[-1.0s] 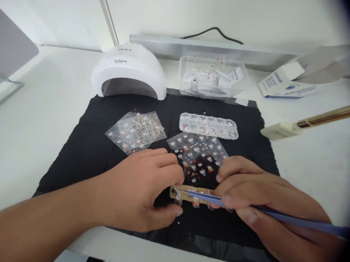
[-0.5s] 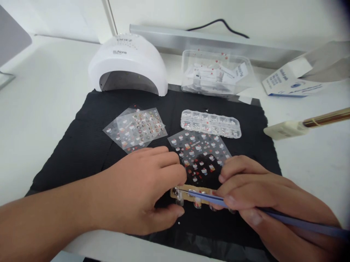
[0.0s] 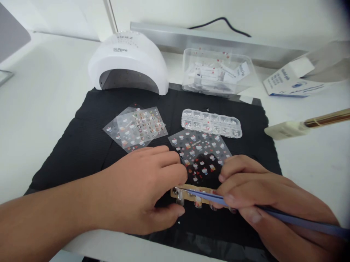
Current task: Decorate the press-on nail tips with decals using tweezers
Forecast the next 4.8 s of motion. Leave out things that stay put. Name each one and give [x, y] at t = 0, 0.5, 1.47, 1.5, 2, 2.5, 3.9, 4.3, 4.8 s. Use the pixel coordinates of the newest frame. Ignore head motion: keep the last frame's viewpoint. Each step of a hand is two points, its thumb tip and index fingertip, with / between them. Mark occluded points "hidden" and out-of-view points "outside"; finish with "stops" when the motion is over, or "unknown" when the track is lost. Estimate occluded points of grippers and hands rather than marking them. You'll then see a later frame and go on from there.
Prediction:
blue tweezers: [264, 210] [264, 209] [268, 211] [268, 211] [269, 211] [275, 204] [302, 165] [296, 160] [289, 158]
left hand: [177, 199]/[175, 192] [177, 202]/[176, 194] [178, 197]/[175, 198] [178, 197]/[175, 198] [182, 199]/[180, 198] [181, 201]/[179, 200] [183, 191]/[189, 190] [182, 183]/[180, 195] [182, 174]/[177, 184]
right hand: [234, 198]/[225, 207] [236, 203]/[229, 210] [238, 204]/[230, 210] [239, 203]/[230, 210] [236, 201]/[229, 208] [256, 197]/[246, 202] [266, 152]/[264, 153] [266, 147]/[260, 149] [258, 145]/[253, 147]

